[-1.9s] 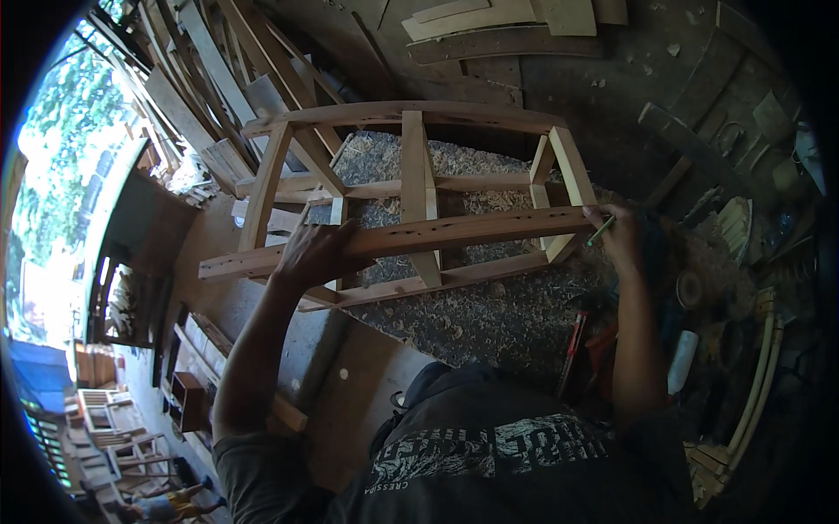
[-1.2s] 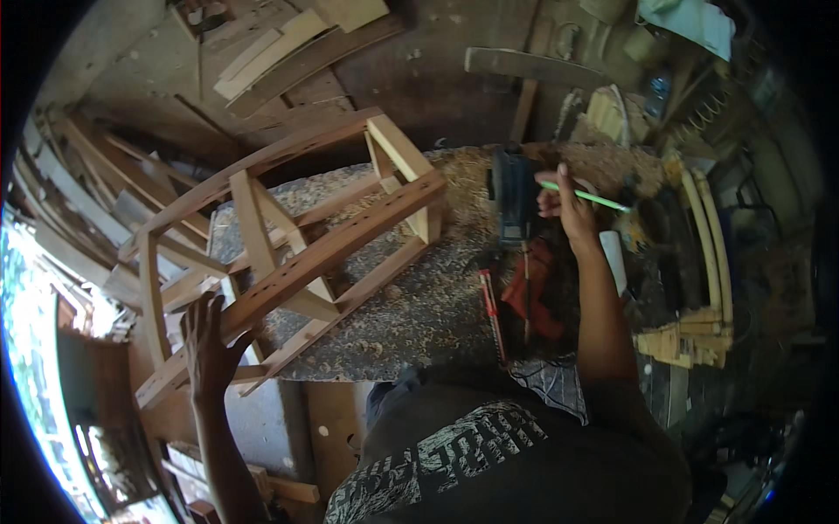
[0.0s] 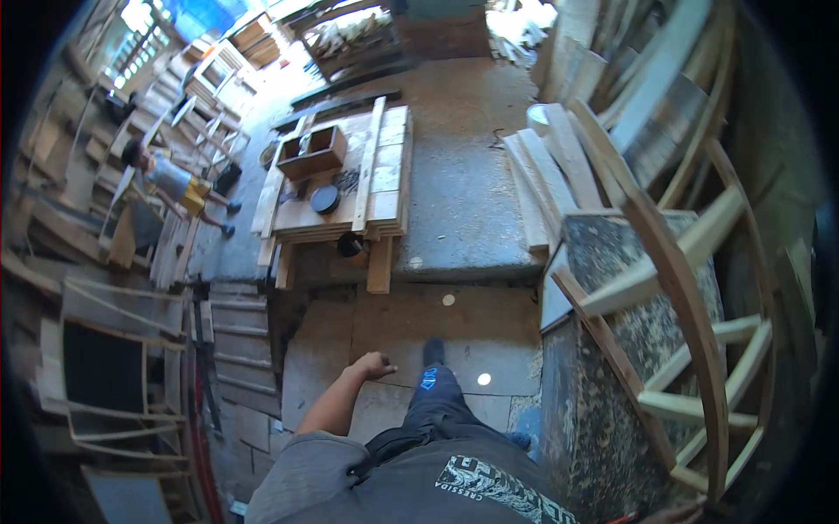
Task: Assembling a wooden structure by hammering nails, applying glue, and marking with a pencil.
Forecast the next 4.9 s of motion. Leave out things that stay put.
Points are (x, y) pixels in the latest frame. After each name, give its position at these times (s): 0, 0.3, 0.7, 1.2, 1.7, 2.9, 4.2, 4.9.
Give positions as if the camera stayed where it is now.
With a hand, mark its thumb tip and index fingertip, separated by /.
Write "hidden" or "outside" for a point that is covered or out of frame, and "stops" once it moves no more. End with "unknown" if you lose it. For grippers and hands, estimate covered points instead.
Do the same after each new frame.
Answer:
handful of nails: hidden hidden hidden hidden (358, 158) (367, 169) (366, 186) (365, 171)
left hand: (395, 371)/(384, 367) (357, 237)/(352, 237) (331, 192)/(325, 194) stops
right hand: (698, 495)/(690, 494) (493, 285)/(495, 292) (387, 208)/(390, 209) (355, 172)/(353, 170) (357, 155)/(358, 155) (364, 169)/(366, 172) (362, 188)/(364, 187) (362, 167)/(367, 167)

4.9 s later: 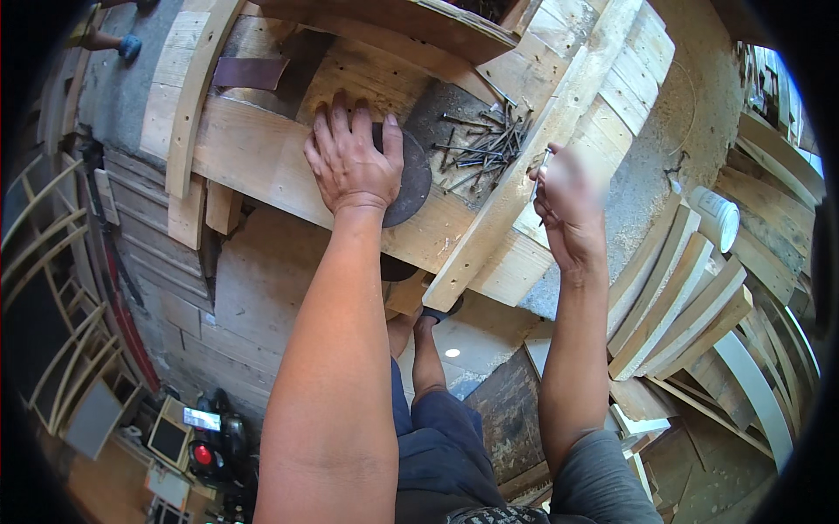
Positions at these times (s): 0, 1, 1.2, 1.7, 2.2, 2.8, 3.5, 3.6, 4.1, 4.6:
handful of nails: (540, 177) (515, 172) (550, 180) (558, 139) (521, 120) (534, 118) (590, 300) (578, 337) (482, 491) (482, 507)
left hand: (390, 118)/(361, 101) (389, 119)/(360, 100) (389, 119)/(361, 102) (388, 120)/(361, 103) (390, 119)/(360, 101) (387, 120)/(361, 103) (381, 116)/(356, 101) (382, 112)/(356, 96) (520, 432)/(515, 424) (492, 494)/(489, 503)
right hand: (545, 170)/(545, 151) (504, 173)/(511, 166) (526, 173)/(529, 170) (541, 135)/(541, 134) (509, 123)/(517, 125) (528, 121)/(526, 125) (603, 287)/(593, 260) (582, 341)/(578, 310) (495, 486)/(499, 473) (483, 519)/(487, 513)

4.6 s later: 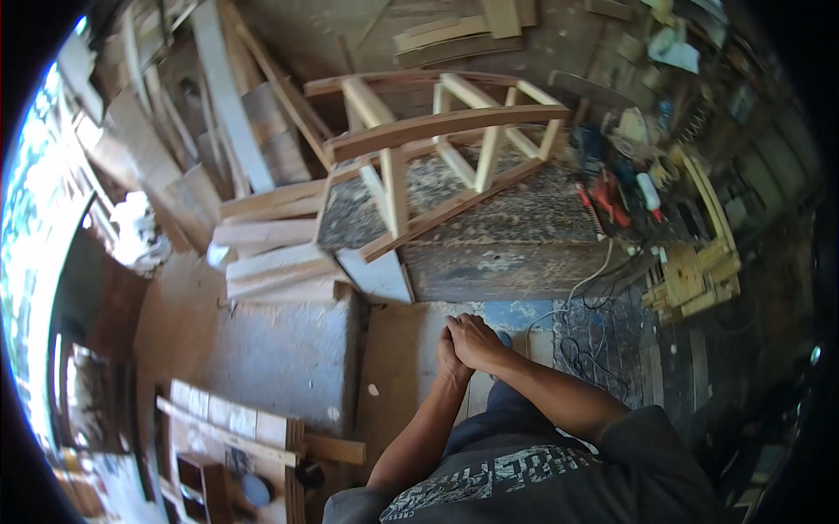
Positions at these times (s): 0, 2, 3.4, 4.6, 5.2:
curved wooden rail with dark holes: (446, 124) (490, 129) (478, 136) (475, 138) (459, 152)
red-handled claw hammer: (589, 207) (584, 188) (576, 116) (568, 121) (566, 122)
handful of nails: (456, 333) (545, 109) hidden hidden hidden
left hand: (449, 322)/(461, 317) (551, 110)/(548, 108) (553, 129)/(534, 126) (537, 113)/(521, 114) (470, 152)/(451, 137)
right hand: (455, 333)/(452, 327) (590, 225)/(595, 219) (542, 139)/(540, 131) (539, 146)/(541, 138) (539, 147)/(544, 138)

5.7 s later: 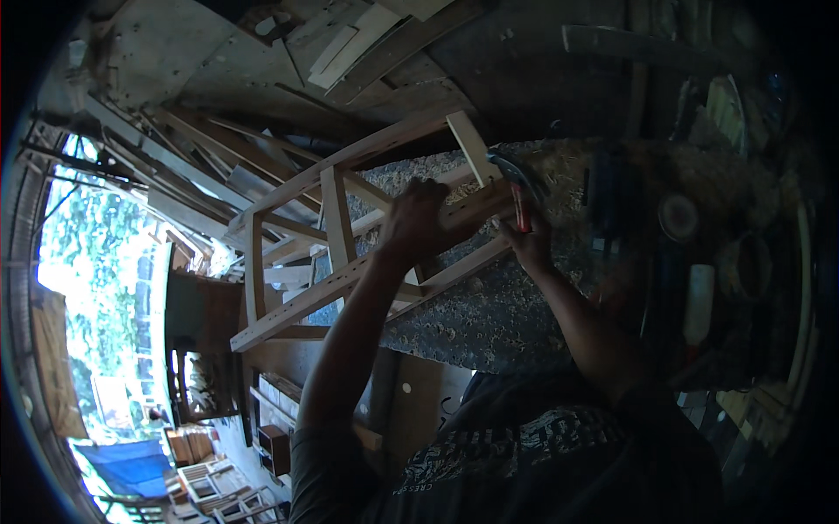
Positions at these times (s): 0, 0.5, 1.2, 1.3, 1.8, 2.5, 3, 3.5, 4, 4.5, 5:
red-handled claw hammer: (522, 207) (516, 202) (505, 200) (508, 201) (508, 203) (509, 195) (513, 202) (557, 168) (613, 115) (705, 197) (553, 213)
long steel nail: hidden hidden (503, 185) (507, 184) (503, 185) (502, 183) (505, 182) (480, 182) (471, 195) (471, 195) hidden
left hand: (467, 223)/(442, 196) (508, 211)/(478, 215) (490, 219)/(464, 210) (493, 217)/(466, 210) (491, 219)/(463, 210) (492, 219)/(465, 209) (495, 218)/(469, 209) (503, 213)/(482, 203) (504, 211)/(482, 204) (507, 211)/(487, 201) (510, 212)/(489, 203)
right hand: (500, 222)/(511, 205) (499, 226)/(500, 212) (500, 224)/(501, 203) (501, 224)/(502, 203) (502, 227)/(504, 204) (503, 225)/(504, 203) (503, 226)/(505, 205) (564, 198)/(558, 148) (607, 164)/(598, 96) (642, 182)/(632, 170) (600, 235)/(589, 197)

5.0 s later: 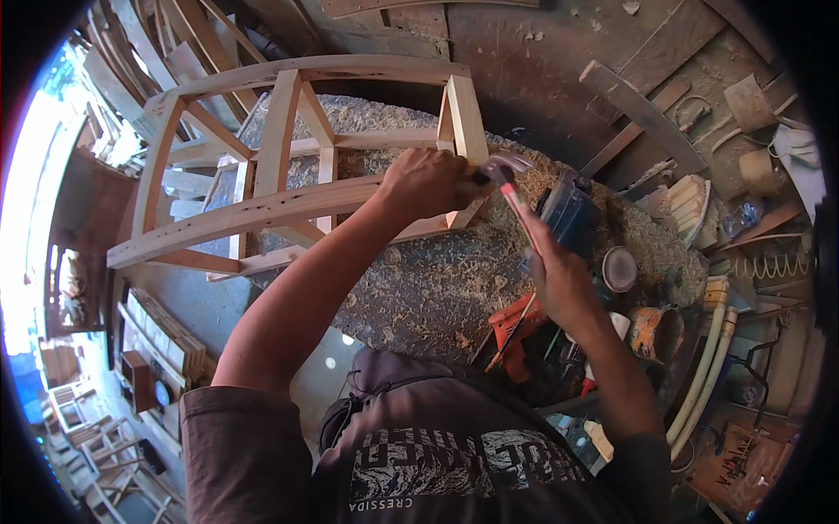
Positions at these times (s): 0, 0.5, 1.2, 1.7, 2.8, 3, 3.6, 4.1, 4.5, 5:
curved wooden rail with dark holes: (296, 206) (289, 206) (278, 199) stops
red-handled claw hammer: (524, 219) (532, 216) (536, 283) (502, 299) (503, 269) (492, 286) (446, 300) (440, 304) (432, 300) (368, 277)
handful of nails: hidden hidden (382, 311) (374, 308) (333, 309) hidden hidden hidden hidden hidden
long steel nail: hidden hidden hidden hidden (338, 309) (278, 273) (255, 205) (259, 205) stops
left hand: (469, 198)/(447, 179) (460, 197)/(443, 174) (377, 297)/(379, 294) (366, 293)/(373, 292) (331, 294)/(336, 303) (275, 263)/(280, 264) (251, 187)/(250, 179) (264, 190)/(266, 181) (268, 216)/(246, 178) (279, 227)/(255, 198)
right hand: (565, 260)/(567, 220) (553, 246)/(555, 213) (531, 312)/(544, 272) (495, 326)/(500, 310) (498, 291)/(511, 288) (484, 309)/(499, 306) (437, 325)/(452, 320) (434, 331)/(447, 325) (431, 326)/(445, 320) (376, 291)/(386, 278)

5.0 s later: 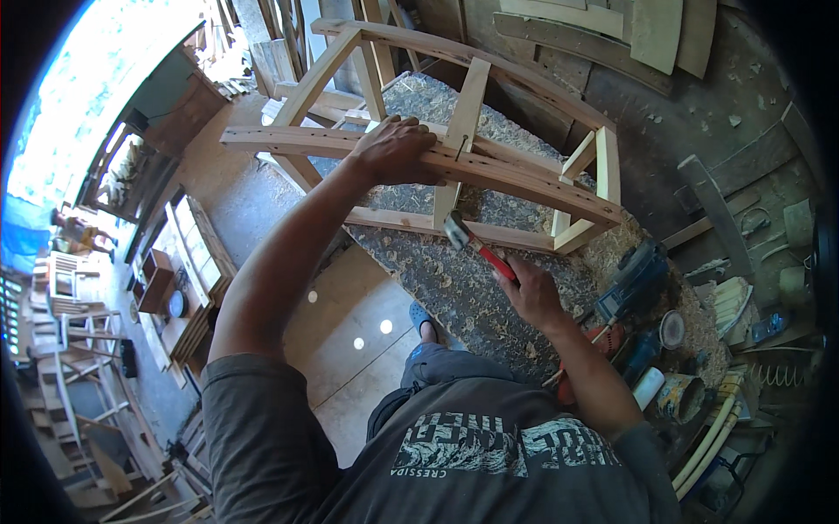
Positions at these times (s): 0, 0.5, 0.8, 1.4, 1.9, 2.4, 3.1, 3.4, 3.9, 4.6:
curved wooden rail with dark holes: (433, 157) (434, 161) (430, 163) (424, 159) (420, 159) (416, 158) (423, 156) (413, 159) (419, 152) (401, 155)
red-handled claw hammer: (496, 261) (488, 250) (488, 254) (475, 255) (516, 243) (563, 138) (710, 249) (719, 147) (588, 198) (530, 296)
left hand: (441, 182)/(424, 149) (440, 182)/(424, 147) (435, 186)/(425, 149) (447, 184)/(425, 153) (447, 184)/(426, 153) (442, 184)/(421, 155) (454, 182)/(435, 151) (441, 187)/(424, 158) (447, 178)/(433, 147) (341, 278)/(346, 275)
right hand: (499, 274)/(509, 268) (484, 264)/(478, 275) (492, 254)/(475, 265) (480, 252)/(466, 267) (517, 262)/(519, 243) (570, 178)/(578, 133) (713, 240)/(714, 191) (688, 180)/(698, 139) (571, 243)/(596, 191) (517, 327)/(539, 291)

